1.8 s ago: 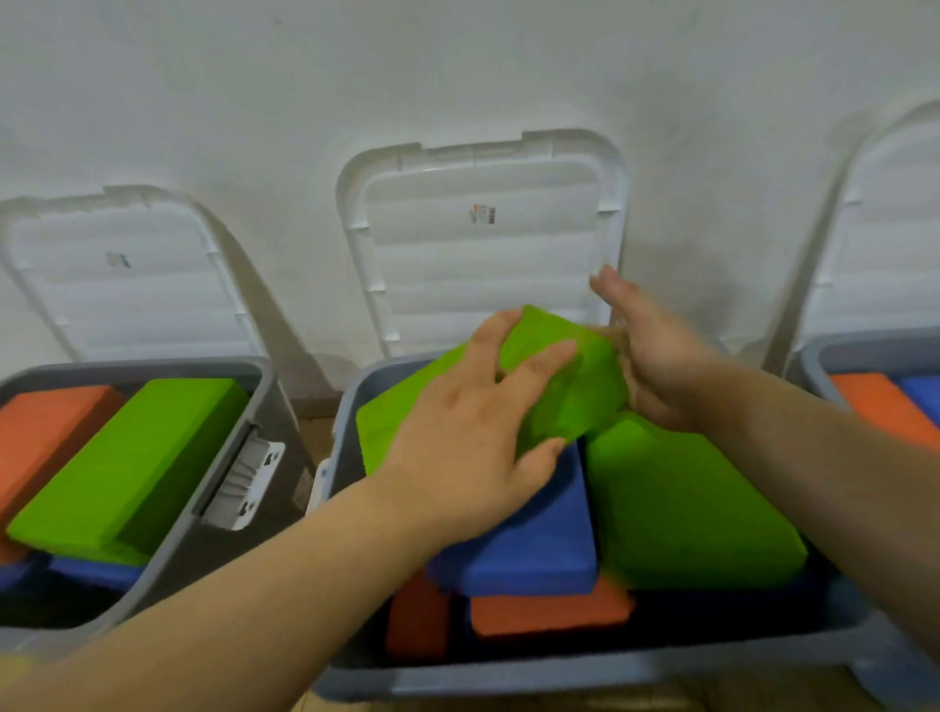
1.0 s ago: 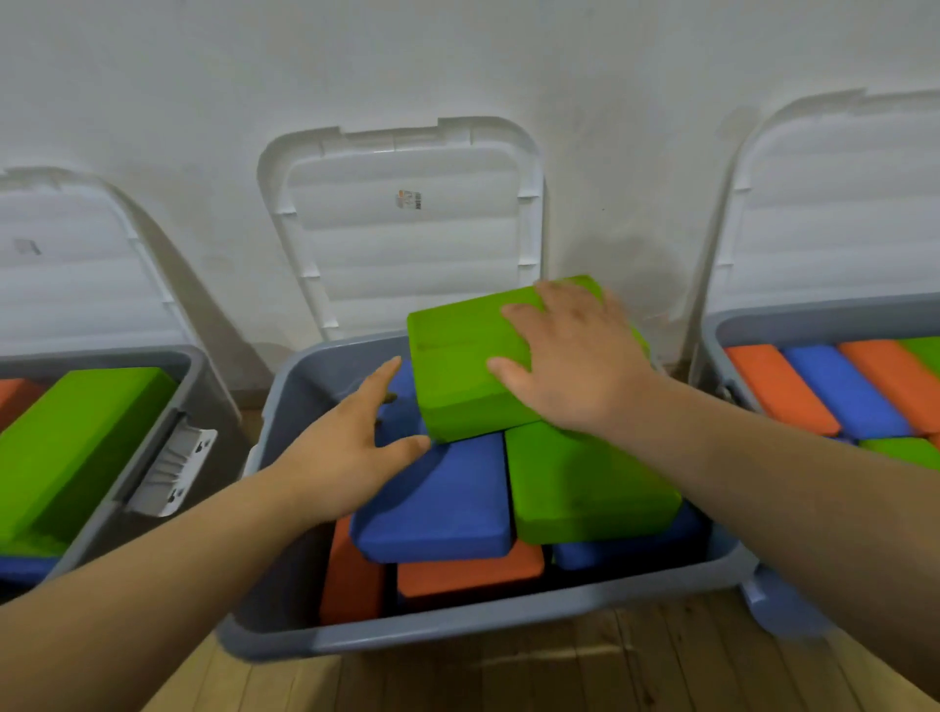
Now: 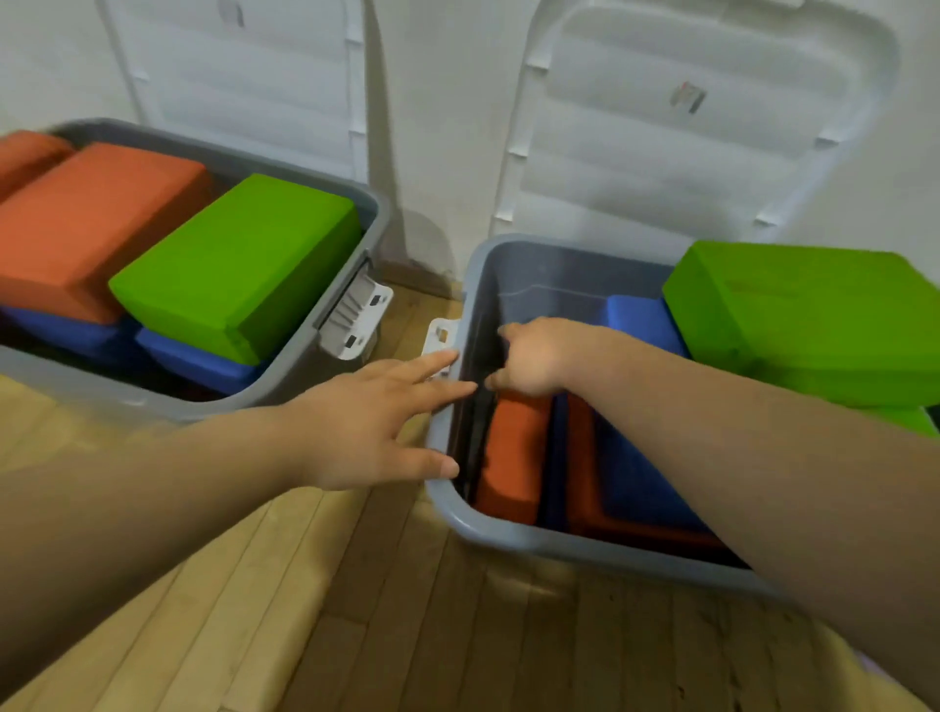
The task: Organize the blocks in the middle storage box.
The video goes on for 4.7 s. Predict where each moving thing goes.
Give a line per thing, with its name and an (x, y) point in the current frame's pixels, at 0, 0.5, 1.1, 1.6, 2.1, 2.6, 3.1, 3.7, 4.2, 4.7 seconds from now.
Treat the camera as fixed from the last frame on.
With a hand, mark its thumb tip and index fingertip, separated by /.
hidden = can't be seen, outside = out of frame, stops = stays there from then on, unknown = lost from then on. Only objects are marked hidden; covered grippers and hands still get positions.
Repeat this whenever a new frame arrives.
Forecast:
green foam block: (811, 320) (811, 320) (811, 320) (811, 320) (811, 320) (757, 319) (723, 242) (608, 155) (597, 188) (564, 268)
orange foam block: (515, 448) (511, 432) (523, 400) (533, 419) (517, 433) (519, 452) stops
left hand: (460, 470)/(477, 377) (443, 469)/(463, 369) (487, 378)/(500, 301) (517, 438)/(528, 384) (510, 452)/(514, 412) (716, 402)/(666, 301) (806, 189)/(697, 146) (624, 133)/(583, 27) (648, 262)/(634, 146) (612, 312)/(586, 239)
right hand: (485, 380)/(508, 335) (479, 348)/(515, 319) (514, 395)/(553, 310) (558, 441)/(560, 379) (580, 413)/(557, 369) (792, 362)/(830, 282) (805, 367)/(815, 285) (665, 370)/(671, 293) (658, 367)/(649, 308) (646, 366)/(654, 309)

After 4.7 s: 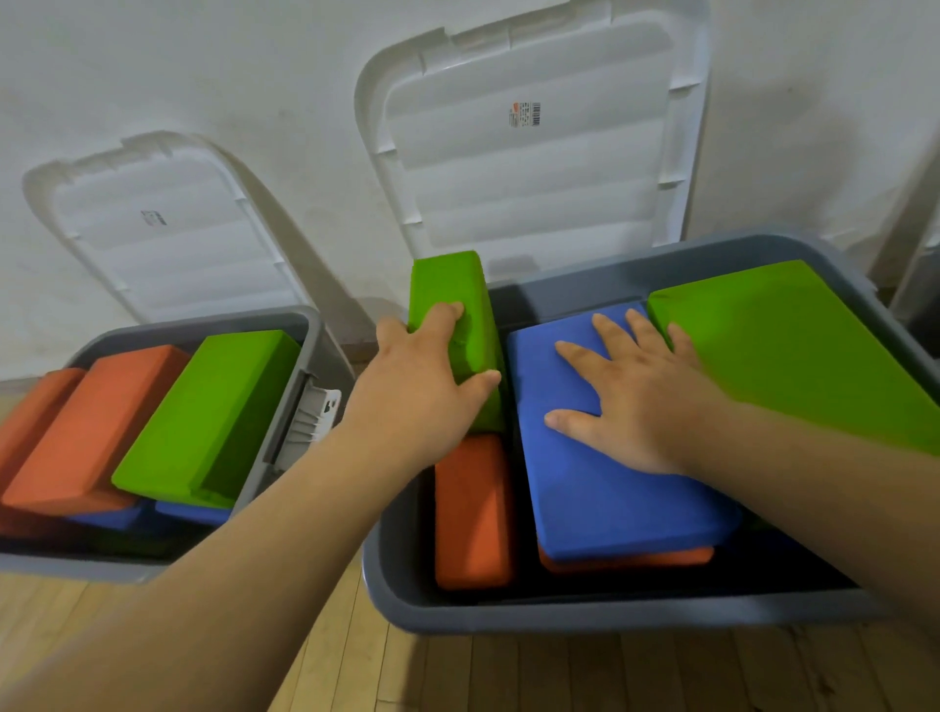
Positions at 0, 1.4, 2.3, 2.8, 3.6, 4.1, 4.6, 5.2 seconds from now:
green foam block: (455, 335) (486, 371) (493, 380) stops
blue foam block: (614, 437) (614, 437) (610, 408) (444, 354) (411, 350) (480, 280) (484, 309) (385, 356)
orange foam block: (626, 559) (626, 559) (626, 559) (618, 467) (598, 445) (728, 300) (869, 275) (755, 363)
blue foam block: hidden hidden hidden hidden (644, 569) (644, 569) (644, 569) (587, 492)
left hand: (495, 369)/(455, 307) (522, 423)/(508, 370) (605, 438)/(537, 336) (450, 400)/(422, 287) (413, 383)/(364, 290) (498, 346)/(441, 232) (498, 366)/(443, 251) (392, 406)/(325, 314)
right hand: (545, 410)/(563, 335) (581, 415)/(580, 348) (623, 367)/(629, 315) (566, 415)/(572, 349) (552, 410)/(522, 283) (845, 258)/outside (705, 309)/(704, 247) (546, 424)/(567, 373)

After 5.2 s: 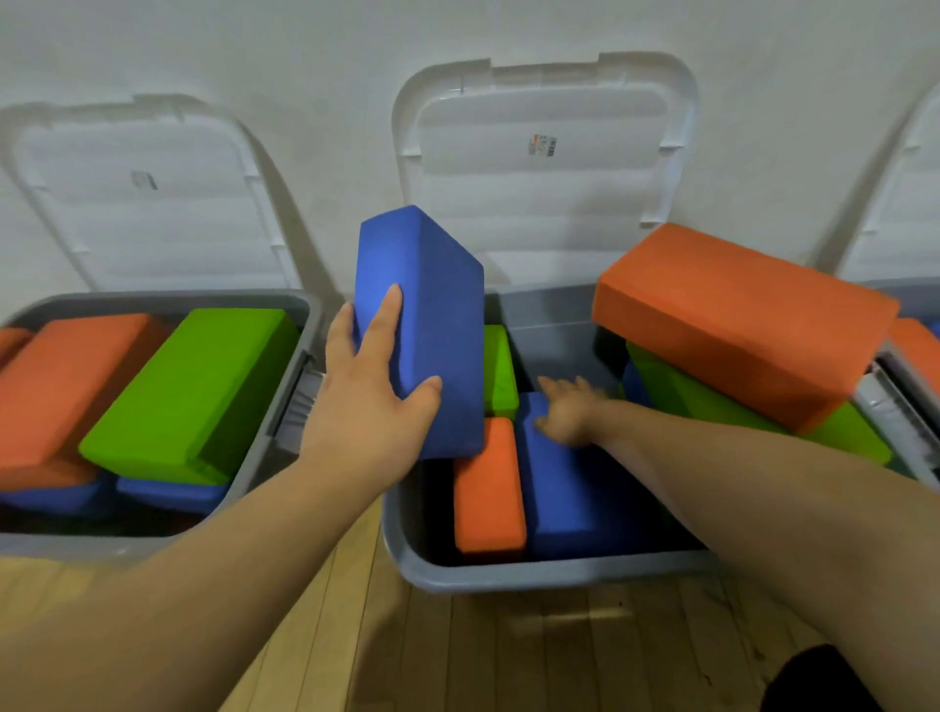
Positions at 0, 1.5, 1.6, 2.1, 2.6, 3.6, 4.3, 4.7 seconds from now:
blue foam block: (421, 332) (500, 299) (514, 302) (493, 298) (424, 321) (420, 326) (446, 323) (462, 271)
blue foam block: (573, 477) (706, 255) (712, 255) (740, 257) stops
orange foam block: hidden (659, 481) (659, 481) (659, 481) (577, 484) (581, 478) (558, 480) (560, 486)
left hand: (434, 374)/(384, 282) (507, 340)/(465, 249) (518, 341)/(478, 249) (500, 341)/(456, 245) (443, 367)/(396, 275) (432, 354)/(380, 280) (459, 356)/(424, 269) (469, 313)/(410, 217)
right hand: (534, 418)/(551, 375) (832, 221)/(932, 157) (848, 228)/(933, 160) (650, 355)/(630, 322) (532, 421)/(554, 395) (527, 413)/(549, 371) (549, 475)/(540, 399) (545, 366)/(557, 277)

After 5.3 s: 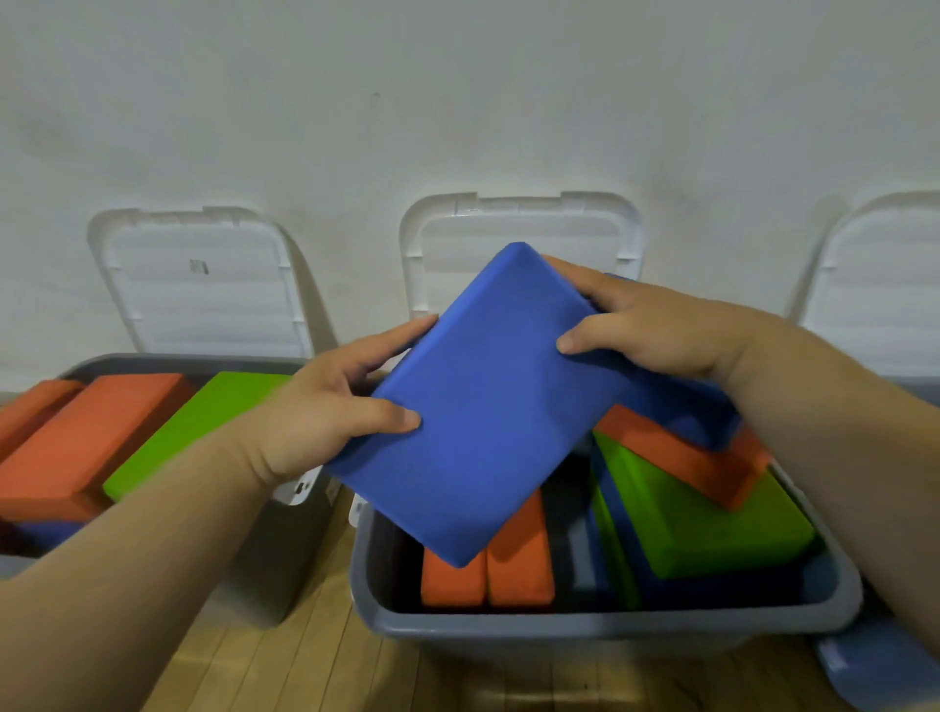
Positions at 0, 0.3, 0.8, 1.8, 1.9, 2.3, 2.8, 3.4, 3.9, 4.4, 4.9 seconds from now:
blue foam block: (482, 401) (547, 401) (602, 464) (583, 537) stops
orange foam block: (687, 455) (687, 455) (687, 455) (687, 455) (687, 455) (687, 455) (791, 390) (846, 248) (454, 380) (390, 400) (434, 414)
blue foam block: (683, 407) (683, 407) (683, 407) (683, 407) (683, 407) (647, 350) (687, 340) (678, 248) (480, 372) (474, 388) (525, 370)
left hand: (416, 420)/(439, 323) (453, 436)/(469, 350) (509, 548)/(509, 462) (502, 529)/(502, 464) (513, 510)/(497, 440) (595, 477)/(533, 389) (677, 468)/(599, 381) (608, 363)/(517, 273) (467, 488)/(438, 362) (439, 504)/(421, 375) (439, 495)/(434, 382)
right hand: (555, 351)/(510, 267) (574, 365)/(537, 256) (537, 439)/(558, 351) (529, 463)/(526, 409) (547, 446)/(539, 394) (640, 372)/(635, 299) (668, 356)/(666, 299) (674, 254)/(664, 233) (487, 353)/(486, 313) (463, 420)/(486, 338) (539, 355)/(554, 282)

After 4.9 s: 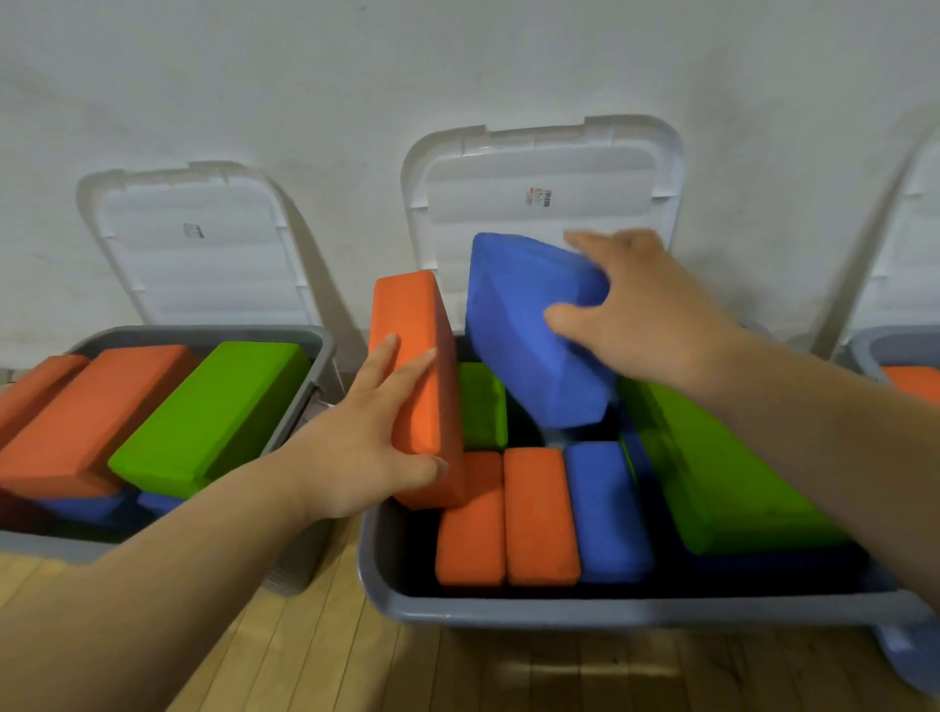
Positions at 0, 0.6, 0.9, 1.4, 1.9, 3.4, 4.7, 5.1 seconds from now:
orange foam block: (417, 386) (429, 382) (430, 382) (427, 377) (437, 380) (631, 295) (560, 403) (590, 406)
blue foam block: (540, 329) (566, 353) (541, 362) (520, 376) (527, 407) (515, 404) stops
left hand: (445, 473)/(436, 347) (461, 465)/(446, 339) (465, 468)/(449, 346) (456, 454)/(446, 347) (440, 413)/(418, 330) (536, 467)/(516, 405) (527, 482)/(504, 415) (525, 481)/(501, 416)
right hand: (557, 312)/(574, 225) (554, 309)/(564, 234) (514, 306)/(528, 258) (500, 330)/(503, 295) (503, 388)/(519, 354) (612, 268)/(623, 196) (541, 390)/(562, 356) (543, 347)/(551, 313)

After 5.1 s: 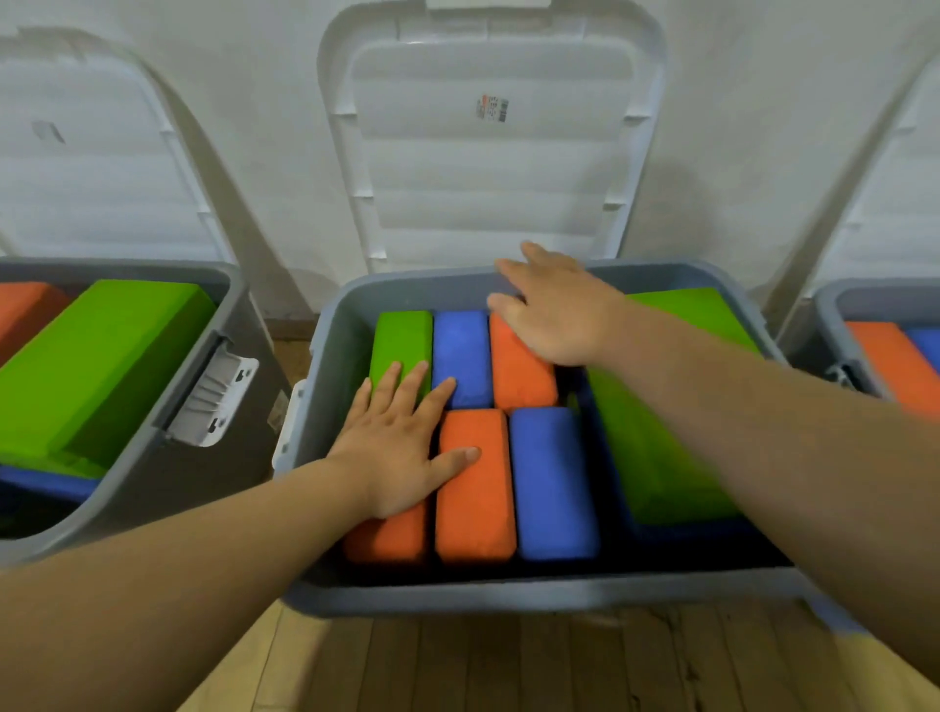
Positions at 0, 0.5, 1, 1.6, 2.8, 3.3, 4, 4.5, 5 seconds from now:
green foam block: (690, 404) (755, 418) (527, 344) (453, 388) (469, 432) stops
blue foam block: (690, 531) (690, 531) (690, 531) (681, 450) (517, 129) (388, 333) (387, 337) (399, 344) (399, 344)
green foam block: (615, 504) (615, 504) (615, 504) (615, 504) (615, 504) (671, 462) (668, 463) (801, 63) outside
left hand: (472, 449)/(449, 373) (689, 476)/(656, 421) (490, 356)/(432, 262) (493, 432)/(483, 352) (492, 178)/(423, 121) (513, 341)/(481, 261) (501, 340)/(469, 266) (608, 263)/(526, 97) (613, 111)/outside
right hand: (498, 293)/(509, 253) (665, 324)/(694, 284) (538, 307)/(540, 274) (602, 366)/(635, 322) (632, 83)/outside (601, 355)/(626, 300) (627, 398)/(612, 322) (791, 114)/outside (692, 216)/(767, 48)

